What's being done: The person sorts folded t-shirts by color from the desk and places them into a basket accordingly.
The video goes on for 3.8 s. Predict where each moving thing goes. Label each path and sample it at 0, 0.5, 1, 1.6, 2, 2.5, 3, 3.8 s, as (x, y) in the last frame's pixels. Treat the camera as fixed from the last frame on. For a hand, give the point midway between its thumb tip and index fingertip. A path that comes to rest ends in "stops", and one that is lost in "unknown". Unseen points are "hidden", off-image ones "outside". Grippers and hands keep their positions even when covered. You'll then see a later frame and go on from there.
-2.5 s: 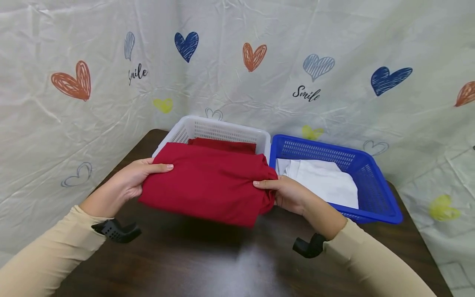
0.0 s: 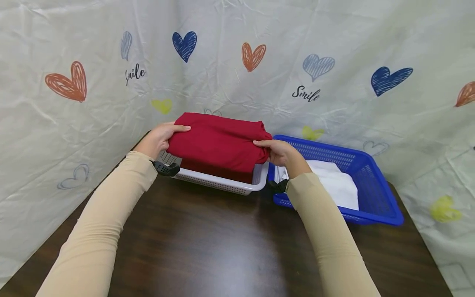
folded red t-shirt: (220, 142) (216, 148) (217, 152) (216, 155) stops
left hand: (195, 124) (193, 133) (196, 138) (198, 142) stops
right hand: (260, 142) (254, 147) (255, 149) (255, 151) (255, 151) (254, 150) (257, 150) (265, 152)

